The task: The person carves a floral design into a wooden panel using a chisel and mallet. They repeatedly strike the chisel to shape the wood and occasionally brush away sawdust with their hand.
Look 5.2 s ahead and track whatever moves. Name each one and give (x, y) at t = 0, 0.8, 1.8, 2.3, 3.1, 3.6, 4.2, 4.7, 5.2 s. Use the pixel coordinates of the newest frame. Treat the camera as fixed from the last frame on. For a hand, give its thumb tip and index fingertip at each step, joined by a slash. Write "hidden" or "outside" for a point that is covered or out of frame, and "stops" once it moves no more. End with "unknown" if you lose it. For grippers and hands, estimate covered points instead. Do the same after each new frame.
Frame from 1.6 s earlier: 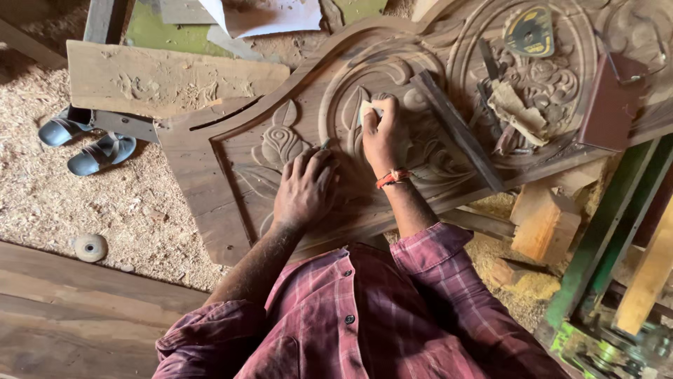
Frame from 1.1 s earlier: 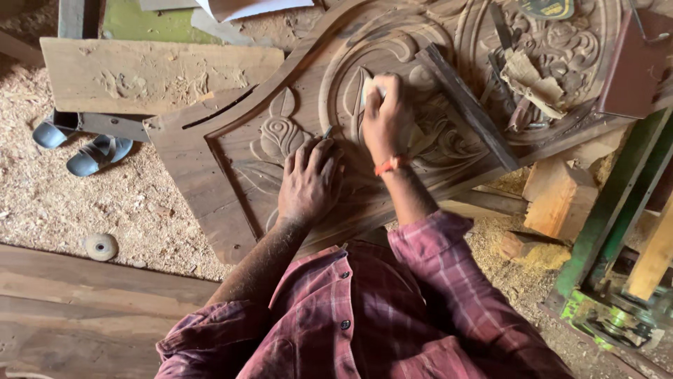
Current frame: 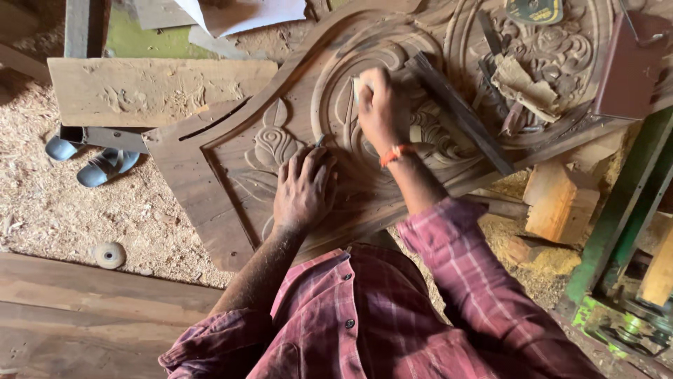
small folded sandpaper piece: (360, 85) (358, 119) (358, 75) (352, 110) (353, 90) (355, 99) (349, 123) (382, 134) (493, 79)
left hand: (335, 173)/(332, 152) (335, 175)/(329, 155) (334, 177)/(330, 157) (331, 179)/(327, 159) (333, 178)/(328, 159) (333, 176)/(329, 157) (331, 179)/(328, 160) (337, 178)/(332, 156) (347, 179)/(340, 162)
right hand: (365, 81)/(366, 73) (358, 108)/(363, 100) (364, 71)/(369, 64) (350, 111)/(358, 106) (356, 94)/(360, 87) (357, 90)/(359, 82) (354, 114)/(358, 110) (382, 135)/(382, 131) (493, 79)/(497, 71)

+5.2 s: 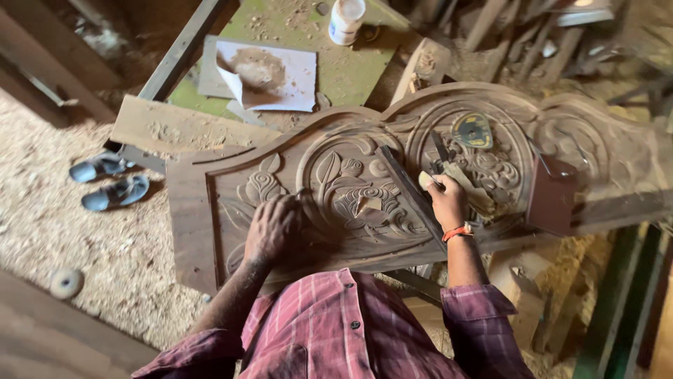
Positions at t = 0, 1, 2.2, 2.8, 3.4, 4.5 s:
dark wooden stick mallet: (411, 196) (401, 192) (428, 175) (428, 178) (421, 172) (364, 94)
thin metal chisel: (278, 177) (275, 170) (328, 137) (336, 126) (330, 126) (325, 125)
left hand: (295, 220)/(294, 205) (294, 187)/(288, 177) (324, 144)/(318, 146) (335, 131)/(328, 127) (325, 135)/(318, 122) (324, 136)/(317, 127)
right hand: (428, 181)/(432, 178) (407, 223)/(422, 199) (423, 218)/(433, 207) (425, 221)/(439, 210) (422, 216)/(435, 205) (367, 107)/(363, 87)

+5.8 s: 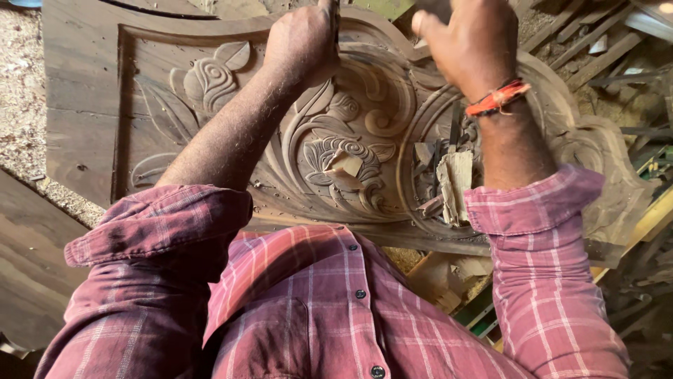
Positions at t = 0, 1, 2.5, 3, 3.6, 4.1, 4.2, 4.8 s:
dark wooden stick mallet: (433, 8) (449, 11) (454, 23) (423, 26) (439, 34) (424, 38) (454, 36) (414, 41)
thin metal chisel: (336, 29) (340, 34) (350, 37) (354, 45) (352, 48) (353, 51) stops
left hand: (321, 46)/(320, 12) (326, 45)/(328, 16) (332, 45)/(334, 30) (332, 50)/(339, 35) (334, 52)/(342, 38) (335, 51)/(343, 39) (339, 54)/(344, 42) (338, 57)/(344, 50)
right hand: (419, 26)/(441, 10) (427, 27)/(447, 2) (436, 49)/outside (434, 66)/(445, 3) (433, 76)/(452, 17) (435, 84)/(452, 30) (438, 70)/(461, 18) (428, 92)/(443, 39)

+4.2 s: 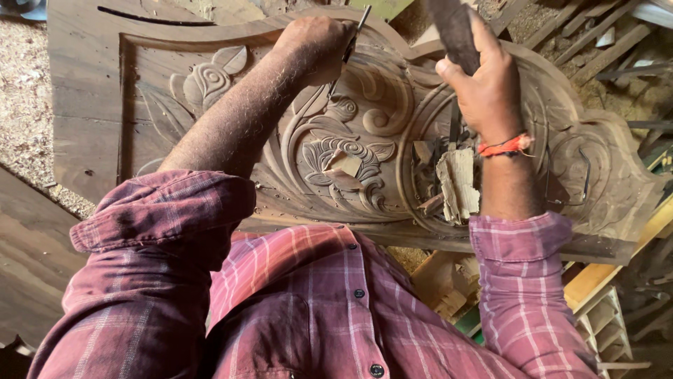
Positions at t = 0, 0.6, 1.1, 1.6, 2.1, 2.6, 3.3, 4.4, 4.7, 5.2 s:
dark wooden stick mallet: (453, 32) (413, 38) (450, 38) (445, 45) (415, 50) (459, 51) (446, 56) (450, 68) (432, 73) (459, 77)
thin metal chisel: (350, 49) (351, 53) (351, 55) (352, 58) (353, 62) (352, 65) (351, 69) (352, 78) stops
left hand: (337, 52)/(342, 40) (337, 55)/(342, 47) (335, 54)/(340, 53) (338, 66)/(343, 56) (344, 67)/(345, 58) (339, 67)/(346, 60) (342, 74)/(349, 65) (343, 88)/(348, 74) (344, 88)/(350, 74) (340, 89)/(350, 81)
right hand: (437, 67)/(460, 12) (428, 89)/(442, 34) (434, 81)/(457, 28) (426, 93)/(454, 42) (427, 106)/(448, 55) (435, 93)/(455, 54) (428, 110)/(455, 66) (426, 125)/(450, 87) (419, 135)/(444, 94) (422, 132)/(463, 97)

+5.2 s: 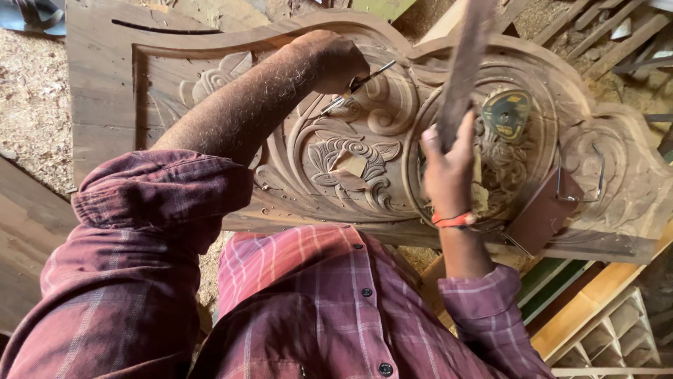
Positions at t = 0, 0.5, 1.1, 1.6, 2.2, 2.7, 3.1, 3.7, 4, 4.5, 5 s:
dark wooden stick mallet: (464, 76) (412, 93) (461, 84) (412, 98) (427, 109) (426, 112) (402, 115) (418, 144) (416, 139) (425, 160) (425, 160)
thin metal chisel: (357, 85) (358, 89) (357, 90) (357, 93) (355, 95) (353, 101) (350, 101) (264, 111) (237, 109) (240, 110) (251, 95)
small folded sandpaper piece: (350, 167) (350, 167) (350, 167) (350, 167) (350, 167) (350, 167) (350, 167) (350, 167) (350, 167) (390, 156) (338, 144)
left hand: (345, 93)/(354, 84) (347, 102)/(356, 88) (341, 95)/(358, 89) (345, 100)/(356, 94) (344, 102)/(358, 95) (344, 105)/(353, 101) (348, 100)/(357, 102) (267, 139)/(258, 119) (248, 135)/(239, 130) (246, 136)/(221, 140) (271, 148)/(266, 116)
right hand: (427, 133)/(468, 96) (412, 150)/(443, 113) (421, 146)/(458, 117) (399, 160)/(432, 125) (396, 163)/(439, 132) (394, 167)/(432, 143) (383, 173)/(420, 148) (401, 186)/(426, 172) (395, 177)/(432, 159) (384, 161)/(389, 156) (334, 138)/(340, 130)

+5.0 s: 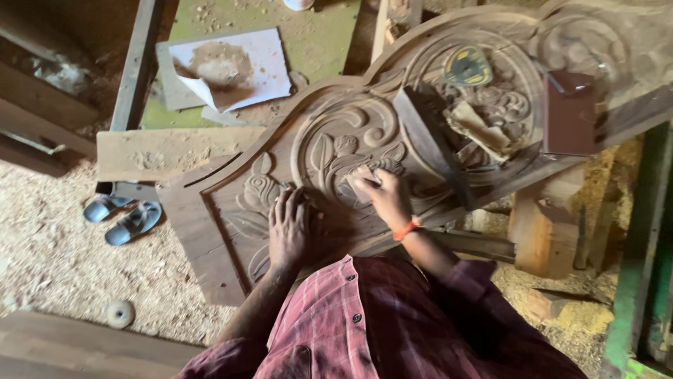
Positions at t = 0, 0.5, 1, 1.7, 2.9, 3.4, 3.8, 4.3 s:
thin metal chisel: (288, 188) (287, 189) (287, 189) (287, 189) (294, 193) (305, 220) (300, 247) (302, 230)
small folded sandpaper piece: (361, 181) (338, 144) (337, 131) (351, 169) (372, 179) (384, 140) (334, 199) (360, 196)
left hand: (321, 213)/(305, 195) (319, 218)/(309, 203) (316, 218)/(306, 201) (315, 214)/(307, 199) (301, 214)/(296, 194) (307, 216)/(295, 225) (303, 244)/(297, 248) (303, 231)/(291, 228)
right hand: (357, 179)/(359, 170) (334, 139)/(346, 144) (335, 135)/(346, 138) (352, 169)/(363, 172) (368, 175)/(369, 173) (378, 153)/(375, 145) (345, 193)/(332, 203) (385, 211)/(373, 218)

